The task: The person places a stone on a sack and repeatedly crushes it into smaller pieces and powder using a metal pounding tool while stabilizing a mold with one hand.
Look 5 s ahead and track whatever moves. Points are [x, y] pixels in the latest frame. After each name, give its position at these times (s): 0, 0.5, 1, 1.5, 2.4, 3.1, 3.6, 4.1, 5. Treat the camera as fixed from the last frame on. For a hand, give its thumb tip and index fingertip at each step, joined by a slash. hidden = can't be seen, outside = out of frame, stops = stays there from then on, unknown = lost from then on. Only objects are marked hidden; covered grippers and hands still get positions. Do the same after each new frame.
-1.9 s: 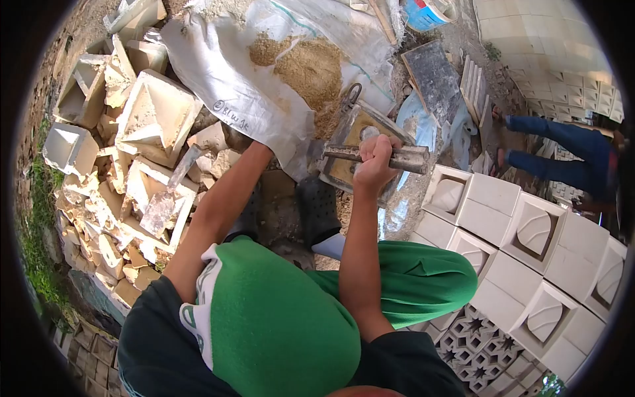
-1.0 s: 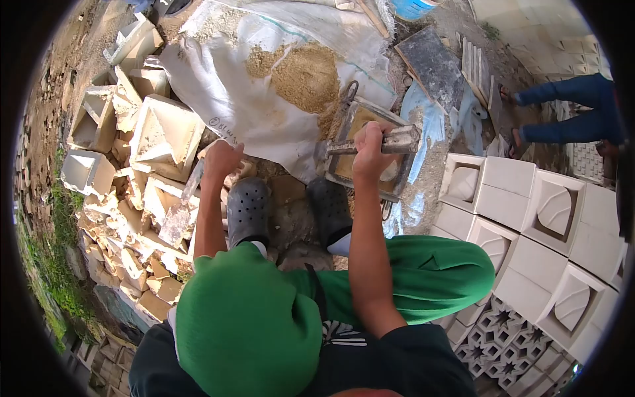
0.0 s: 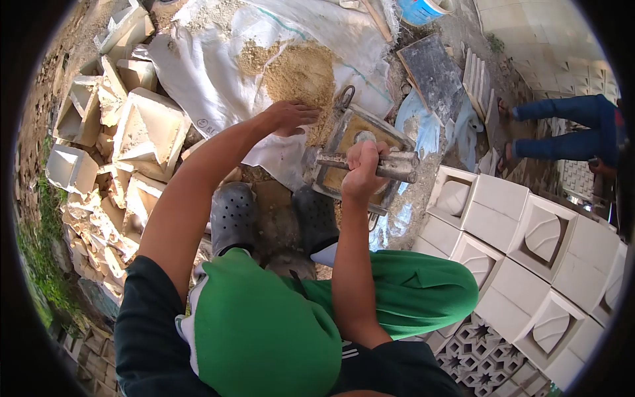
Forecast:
metal pounding tool: [363, 162] [368, 157] [367, 155] [367, 153] [366, 155] [365, 154] [364, 153] [366, 151] [263, 114]
white woven sack: [276, 79] [276, 79] [276, 79] [276, 79] [276, 79] [276, 79] [276, 79] [276, 79] [261, 79]
left hand: [303, 133]/[316, 119] [301, 120]/[300, 103] [280, 66]/[277, 66] [282, 65]/[276, 68] [303, 92]/[305, 88] [256, 114]/[258, 112] [298, 105]/[303, 99] [252, 114]/[259, 111] [267, 179]/[252, 168]
right hand: [368, 143]/[368, 158] [371, 136]/[369, 149] [371, 133]/[370, 147] [371, 131]/[371, 146] [372, 131]/[372, 146] [373, 130]/[373, 144] [373, 129]/[374, 144] [374, 127]/[375, 144] [265, 82]/[271, 107]

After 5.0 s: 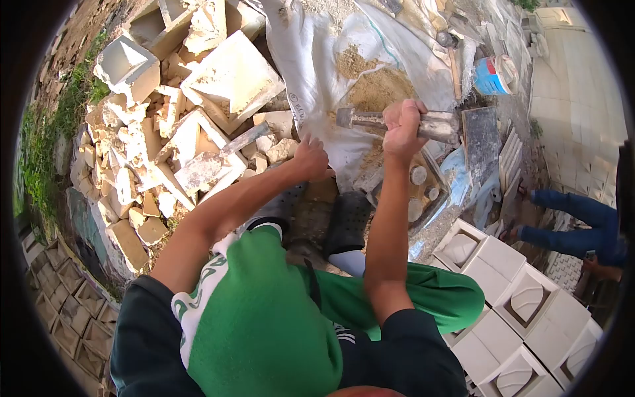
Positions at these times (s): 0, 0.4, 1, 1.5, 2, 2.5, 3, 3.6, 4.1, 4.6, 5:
metal pounding tool: [400, 122] [403, 115] [392, 109] [387, 104] [385, 98] [378, 104] [430, 176] [429, 216] [424, 216] [425, 212] [428, 209]
left hand: [331, 173]/[319, 157] [321, 173]/[317, 153] [322, 173]/[317, 153] [322, 172]/[319, 154] [323, 171]/[318, 154] [322, 172]/[318, 154] [332, 128]/[329, 127] [366, 141]/[352, 143] [345, 120]/[346, 107] [336, 130]/[340, 125] [393, 104]/[387, 98]
right hand: [414, 101]/[409, 121] [405, 89]/[405, 108] [394, 85]/[396, 101] [388, 83]/[389, 97] [380, 79]/[385, 93] [380, 83]/[384, 98] [465, 170]/[455, 188] [465, 229]/[452, 238] [443, 212]/[435, 223] [449, 209]/[438, 219] [445, 198]/[440, 209]

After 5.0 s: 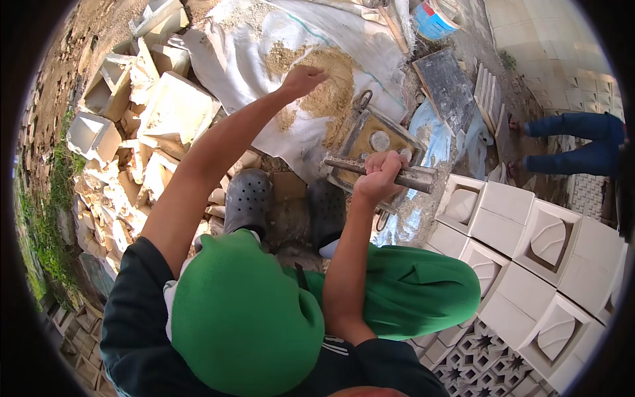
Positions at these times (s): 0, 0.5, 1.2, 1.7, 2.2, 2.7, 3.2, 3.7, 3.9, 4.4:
left hand: [323, 81]/[318, 77] [264, 143]/[268, 138] [263, 133]/[274, 121] [259, 140]/[271, 130] [322, 128]/[292, 114] [335, 106]/[314, 92] [322, 99]/[296, 75] [271, 114]/[269, 108] [244, 144]/[239, 136] [241, 146]/[243, 134]
right hand: [393, 152]/[391, 167] [404, 160]/[401, 171] [405, 161]/[402, 172] [405, 162]/[402, 175] [406, 159]/[399, 172] [407, 149]/[400, 163] [406, 151]/[401, 164] [406, 149]/[400, 164] [402, 148]/[400, 158] [390, 144]/[390, 150]

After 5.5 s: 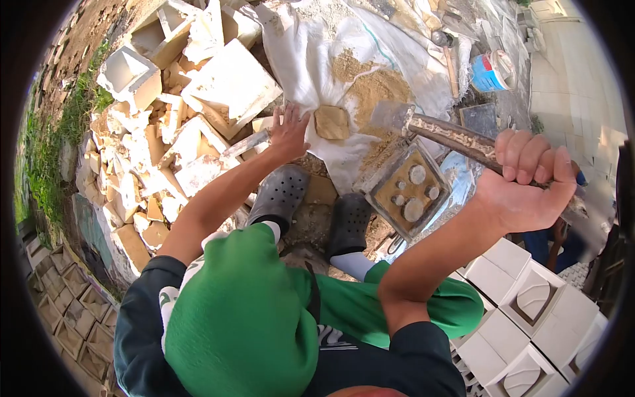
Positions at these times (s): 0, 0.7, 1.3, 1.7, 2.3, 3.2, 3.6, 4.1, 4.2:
metal pounding tool: [486, 151] [433, 115] [438, 132] [385, 131] [401, 130] [419, 136] [431, 146] [393, 130] [401, 133]
white woven sack: [355, 87] [355, 87] [355, 87] [355, 87] [355, 87] [357, 91] [360, 86] [373, 100] [373, 100]
left hand: [307, 144]/[306, 112] [306, 146]/[304, 113] [307, 146]/[305, 113] [307, 145]/[304, 113] [309, 146]/[309, 116] [350, 165]/[347, 164] [315, 128]/[316, 116] [323, 122]/[322, 106] [329, 121]/[330, 103]
right hand: [556, 152]/[535, 175] [434, 76]/[436, 104] [450, 102]/[453, 128] [385, 110]/[388, 123] [407, 106]/[408, 124] [432, 115]/[428, 131] [458, 119]/[450, 141] [403, 102]/[405, 120] [408, 103]/[408, 120]

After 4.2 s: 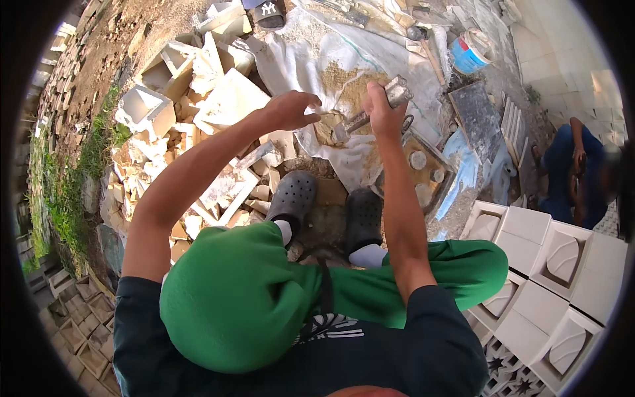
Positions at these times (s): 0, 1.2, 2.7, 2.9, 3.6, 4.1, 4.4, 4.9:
metal pounding tool: [374, 109] [377, 118] [376, 106] [363, 109] [365, 93] [363, 99] [400, 74] [391, 72]
white woven sack: [345, 86] [339, 96] stops
left hand: [318, 118]/[317, 104] [293, 156]/[293, 143] [277, 151]/[279, 147] [282, 150]/[283, 143] [282, 151]/[282, 143] [280, 151]/[280, 144] [276, 151]/[275, 144] [281, 149]/[280, 142]
right hand: [373, 83]/[377, 96] [370, 95]/[375, 108] [375, 83]/[383, 98] [359, 88]/[368, 100] [362, 69]/[365, 78] [363, 77]/[370, 86] [395, 47]/[404, 59] [381, 46]/[391, 54]

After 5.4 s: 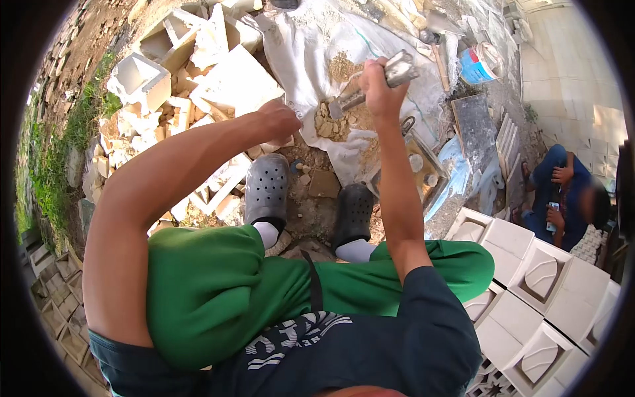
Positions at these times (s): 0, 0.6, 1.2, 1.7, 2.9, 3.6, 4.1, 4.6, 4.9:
metal pounding tool: [373, 86] [397, 88] [417, 88] [396, 95] [392, 113] [423, 127] [425, 115] [401, 109] [381, 110]
right hand: [367, 62]/[371, 74] [396, 63]/[400, 70] [411, 64]/[415, 72] [395, 71]/[397, 82] [395, 90]/[395, 100] [437, 107]/[438, 112] [444, 95]/[445, 111] [405, 86]/[408, 100] [391, 88]/[392, 99]

